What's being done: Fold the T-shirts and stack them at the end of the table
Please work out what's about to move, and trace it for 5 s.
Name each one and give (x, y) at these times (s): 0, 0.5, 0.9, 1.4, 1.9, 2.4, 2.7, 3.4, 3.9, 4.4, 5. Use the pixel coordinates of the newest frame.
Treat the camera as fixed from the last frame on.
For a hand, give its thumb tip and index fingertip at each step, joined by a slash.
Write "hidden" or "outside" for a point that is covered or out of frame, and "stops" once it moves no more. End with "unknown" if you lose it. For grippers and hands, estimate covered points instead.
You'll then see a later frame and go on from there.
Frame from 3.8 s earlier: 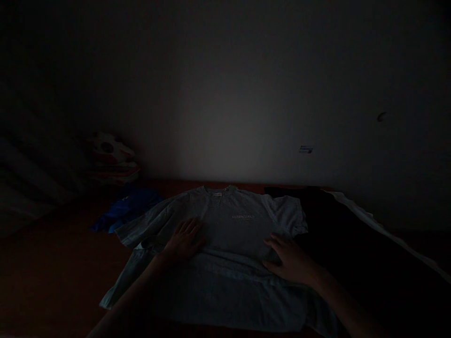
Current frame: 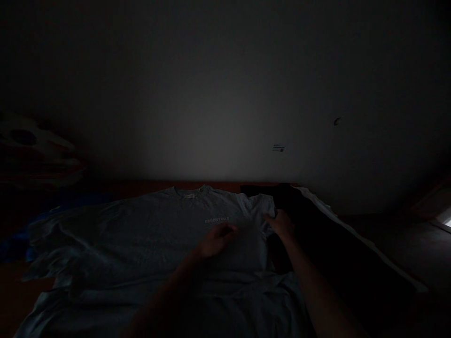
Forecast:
gray T-shirt: (173, 263) (169, 261) (169, 265) (167, 265) (162, 254) (163, 251) (162, 251) (158, 253) (165, 267) (185, 266) (185, 266)
left hand: (235, 231)/(237, 231) (216, 210)/(221, 211) unknown
right hand: (264, 212)/(271, 213) (233, 243)/(228, 221) (252, 248)/(240, 234) (254, 245)/(248, 240) (254, 244)/(249, 239) (253, 244)/(249, 236) (246, 247)/(244, 244) (247, 243)/(247, 242) (246, 244)/(244, 240) (235, 239)/(242, 247) (209, 219)/(216, 209)

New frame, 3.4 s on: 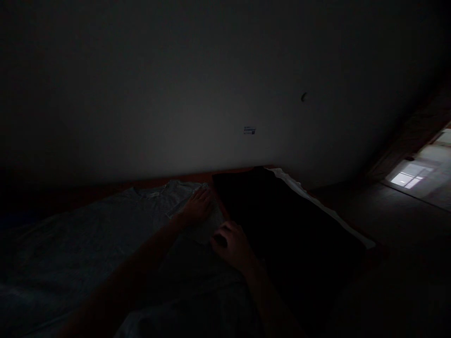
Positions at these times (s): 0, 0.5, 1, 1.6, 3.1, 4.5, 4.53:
gray T-shirt: (116, 268) (129, 280) (154, 272) stops
left hand: (212, 207)/(214, 197) (180, 243)/(186, 227) (145, 270)/(156, 254) (131, 249)/(137, 241) outside (14, 329)/(49, 303) (12, 331)/(47, 304)
right hand: (212, 239)/(213, 237) (211, 240)/(210, 236) (198, 238)/(208, 243) (172, 220)/(183, 206) (166, 225)/(167, 222) (123, 237)/(116, 237) (123, 236)/(116, 237)

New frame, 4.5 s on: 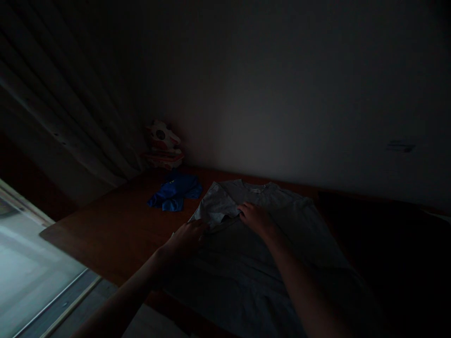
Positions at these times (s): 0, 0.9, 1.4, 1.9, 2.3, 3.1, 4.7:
gray T-shirt: (250, 255) (252, 257) (253, 255) (256, 258) (256, 258) (259, 260) (256, 258)
left hand: (199, 237)/(209, 233) (223, 202)/(225, 195) (229, 204)/(227, 195) (237, 209)/(229, 195) (229, 210)/(229, 205) (173, 238)/(175, 237) (189, 238)/(188, 241)
right hand: (241, 213)/(236, 211) (237, 220)/(236, 211) (270, 209)/(267, 205) (299, 223)/(304, 213) (314, 236)/(310, 234) outside/(416, 335) (373, 328)/(383, 335)

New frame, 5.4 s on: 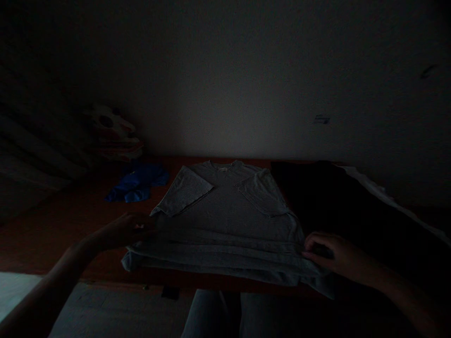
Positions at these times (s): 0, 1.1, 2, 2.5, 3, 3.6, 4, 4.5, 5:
left hand: (153, 229)/(152, 233) (163, 208)/(164, 209) (147, 232)/(152, 231) (151, 209)/(151, 208) (190, 209)/(188, 211) (209, 214)/(196, 219) (213, 219)/(205, 221) (214, 229)/(211, 224) (215, 214)/(214, 214)
right hand: (304, 253)/(306, 255) (296, 227)/(298, 228) (305, 258)/(302, 257) (301, 243)/(305, 247) (279, 226)/(283, 229) (269, 229)/(274, 229) (265, 234)/(267, 231) (269, 229)/(266, 229) (267, 219)/(264, 219)

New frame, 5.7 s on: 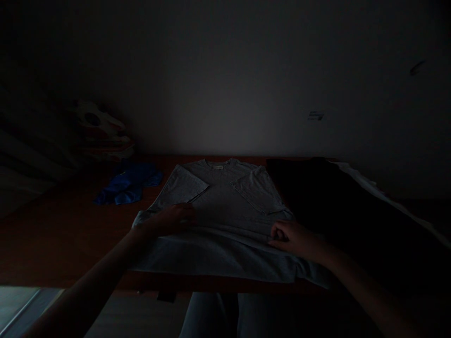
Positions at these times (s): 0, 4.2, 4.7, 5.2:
gray T-shirt: (222, 223) (213, 190) (213, 240) (215, 237)
left hand: (197, 222)/(195, 224) (124, 197)/(129, 202) unknown
right hand: (269, 243)/(273, 240) (293, 196)/(297, 210) (294, 213)/(293, 218) (277, 185)/(277, 190)

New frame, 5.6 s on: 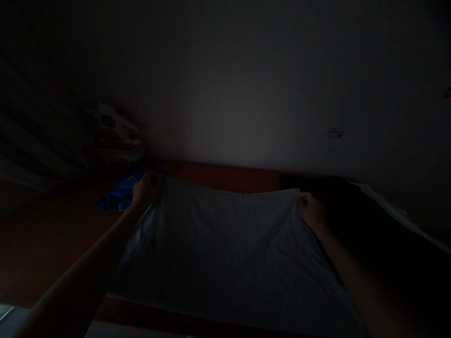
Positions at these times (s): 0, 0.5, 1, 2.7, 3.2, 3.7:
gray T-shirt: (227, 252) (224, 252) (224, 252) (379, 244) (373, 252) (373, 252)
left hand: (161, 179)/(157, 178) (212, 203)/(206, 189) (183, 196)/(179, 187) (302, 134)/(294, 130) (285, 220)/(285, 217) (226, 210)/(229, 209)
right hand: (295, 196)/(296, 199) (243, 209)/(247, 198) (265, 205)/(273, 198) outside (414, 266)/(415, 264) (265, 211)/(265, 212)

